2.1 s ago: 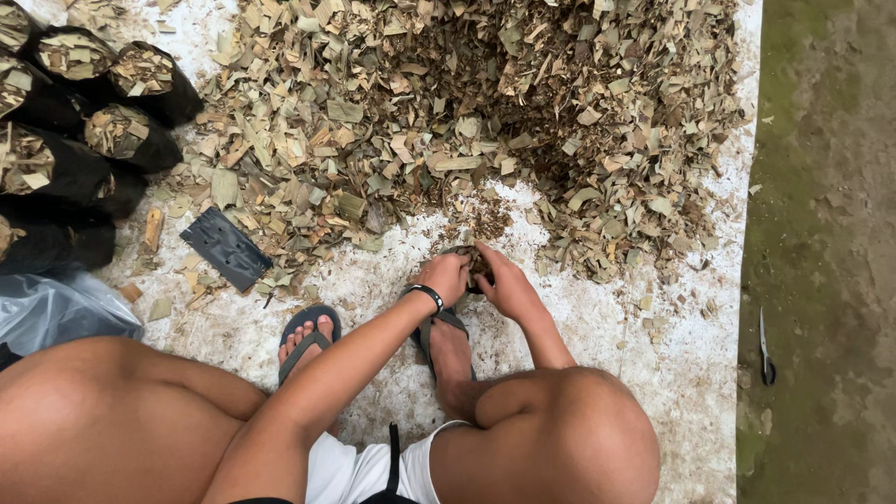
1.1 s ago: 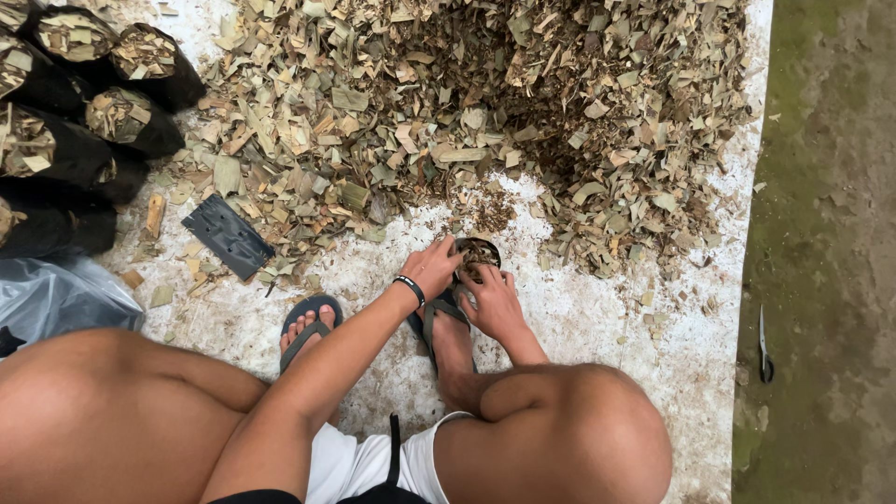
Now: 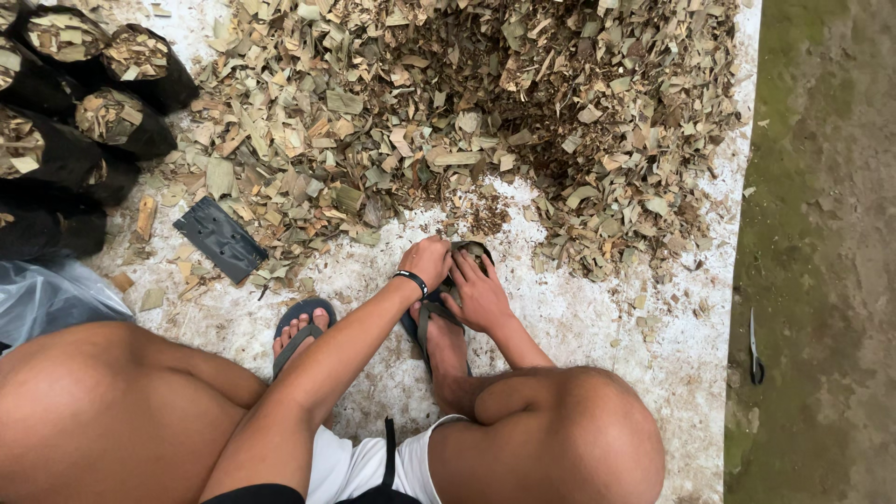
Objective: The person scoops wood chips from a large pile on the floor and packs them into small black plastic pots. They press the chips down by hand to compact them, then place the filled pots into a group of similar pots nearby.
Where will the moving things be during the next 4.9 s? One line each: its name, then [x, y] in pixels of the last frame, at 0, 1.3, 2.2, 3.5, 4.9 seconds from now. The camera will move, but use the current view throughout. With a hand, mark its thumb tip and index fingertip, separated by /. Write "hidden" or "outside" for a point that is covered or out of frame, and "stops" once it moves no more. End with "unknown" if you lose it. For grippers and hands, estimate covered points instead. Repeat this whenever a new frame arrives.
small black plastic pot: [470, 263] [471, 252] [468, 249] [464, 244] [483, 253]
left hand: [449, 251]/[445, 251] [440, 242]/[429, 234] [452, 237]/[440, 230] [445, 243]/[438, 246] [471, 232]/[472, 231]
right hand: [445, 294]/[454, 259] [491, 244]/[497, 180] [492, 248]/[491, 242] [460, 273]/[448, 258] [466, 273]/[480, 240]

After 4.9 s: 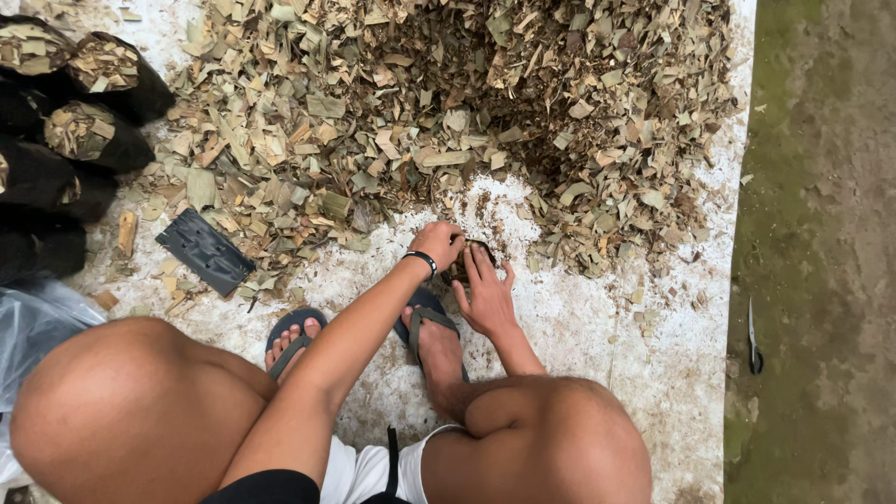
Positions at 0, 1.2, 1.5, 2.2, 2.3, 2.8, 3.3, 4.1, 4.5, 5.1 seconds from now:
left hand: [460, 240]/[462, 238] [462, 254]/[442, 256] [466, 249]/[459, 234] [464, 242]/[458, 238] [466, 250]/[461, 237] [471, 260]/[444, 286] [488, 249]/[493, 236] [461, 237]/[451, 238] [458, 254]/[452, 246] [468, 264]/[442, 255]
right hand: [456, 284]/[469, 249] [492, 275]/[507, 250] [476, 289]/[483, 262] [475, 276]/[470, 261] [490, 279]/[493, 259] [502, 257]/[501, 242] [473, 303]/[491, 276] [482, 278]/[481, 258] [485, 279]/[483, 256] [499, 280]/[506, 260]

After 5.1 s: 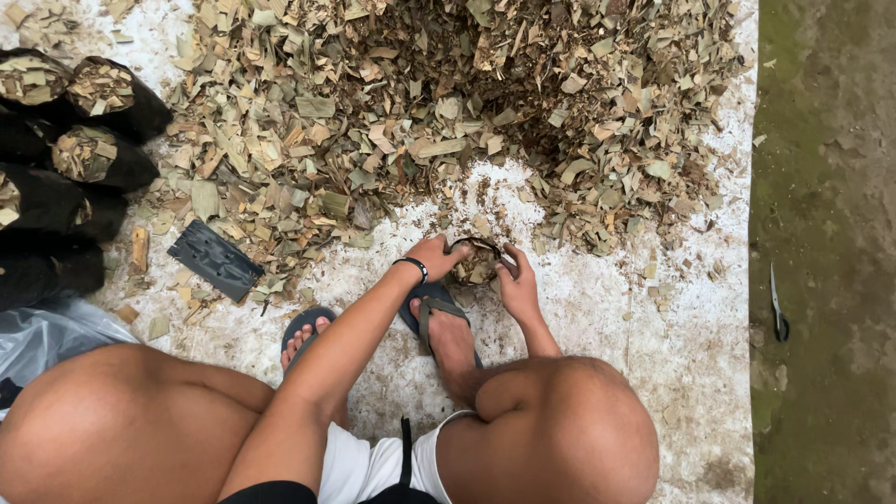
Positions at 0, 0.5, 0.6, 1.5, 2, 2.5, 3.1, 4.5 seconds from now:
left hand: [467, 251]/[442, 244] [468, 238]/[456, 225] [467, 239]/[457, 226] [466, 248]/[462, 235] [463, 251]/[460, 239] [461, 239]/[462, 232] [460, 244]/[456, 235] [461, 250]/[448, 246]
right hand: [500, 264]/[506, 242] [472, 275]/[498, 247] [473, 271]/[498, 244] [453, 284]/[472, 247] [467, 276]/[474, 246] [453, 277]/[468, 243] [479, 266]/[469, 248] [492, 271]/[496, 246]

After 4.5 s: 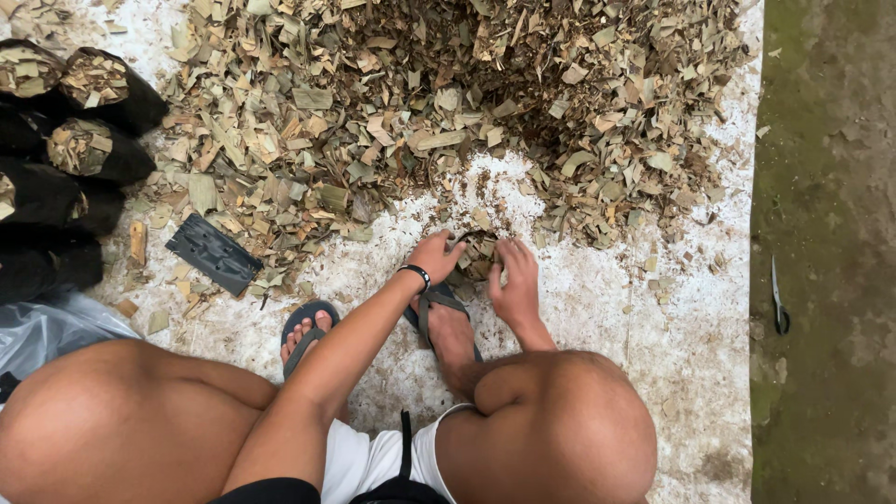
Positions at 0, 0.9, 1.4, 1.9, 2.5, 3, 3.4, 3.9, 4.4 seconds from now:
left hand: [464, 246]/[451, 242] [460, 240]/[458, 239] [446, 237]/[443, 237] [439, 255]/[436, 246] [433, 252]/[431, 246] [433, 252]/[431, 247] [441, 258]/[432, 252] [460, 251]/[446, 241] [469, 255]/[471, 225]
right hand: [495, 267]/[500, 242] [458, 286]/[465, 250] [511, 217]/[514, 200] [432, 167]/[439, 154] [425, 177]/[415, 155] [410, 178]/[408, 140] [448, 174]/[432, 157] [484, 219]/[483, 193] [497, 260]/[496, 228]

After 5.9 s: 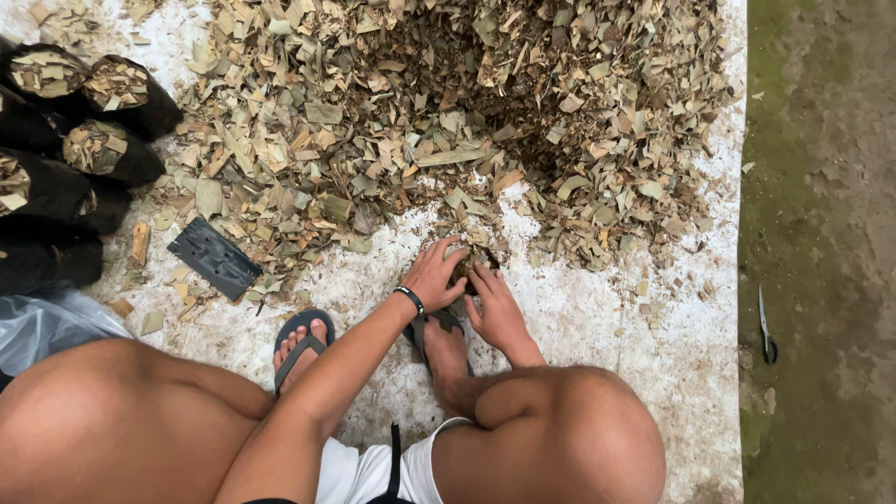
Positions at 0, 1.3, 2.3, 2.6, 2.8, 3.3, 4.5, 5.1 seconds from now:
left hand: [462, 280]/[463, 252] [454, 266]/[449, 266] [456, 264]/[452, 267] [465, 269]/[458, 273] [461, 264]/[450, 268] [463, 254]/[464, 240] [461, 250]/[463, 248] [473, 256]/[462, 237]
right hand: [468, 297]/[471, 270] [451, 307]/[464, 263] [454, 312]/[464, 271] [462, 310]/[467, 277] [480, 288]/[477, 266] [469, 290]/[483, 259] [453, 292]/[466, 256] [488, 296]/[498, 275]

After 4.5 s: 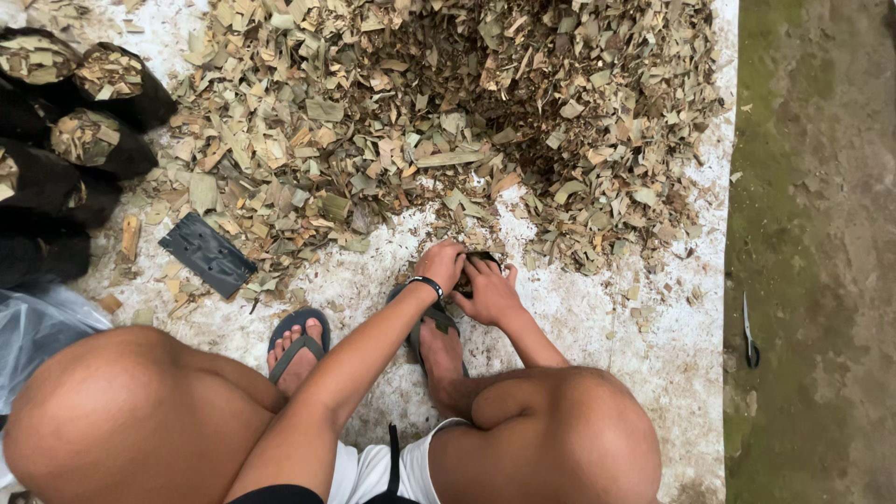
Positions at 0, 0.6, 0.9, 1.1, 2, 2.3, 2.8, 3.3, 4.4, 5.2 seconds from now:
left hand: [462, 254]/[463, 252] [473, 260]/[462, 240] [471, 265]/[444, 281] [468, 259]/[442, 277] [464, 250]/[464, 248] [463, 249]/[461, 247] [460, 250]/[458, 246] [470, 261]/[449, 260] [461, 255]/[461, 254] [472, 277]/[453, 249]
right hand: [454, 296]/[466, 260] [486, 300]/[496, 279] [512, 252]/[498, 246] [513, 255]/[510, 242] [454, 297]/[469, 260] [470, 285]/[472, 262] [466, 281]/[469, 257] [494, 290]/[501, 272] [465, 303]/[471, 276] [491, 298]/[495, 279]

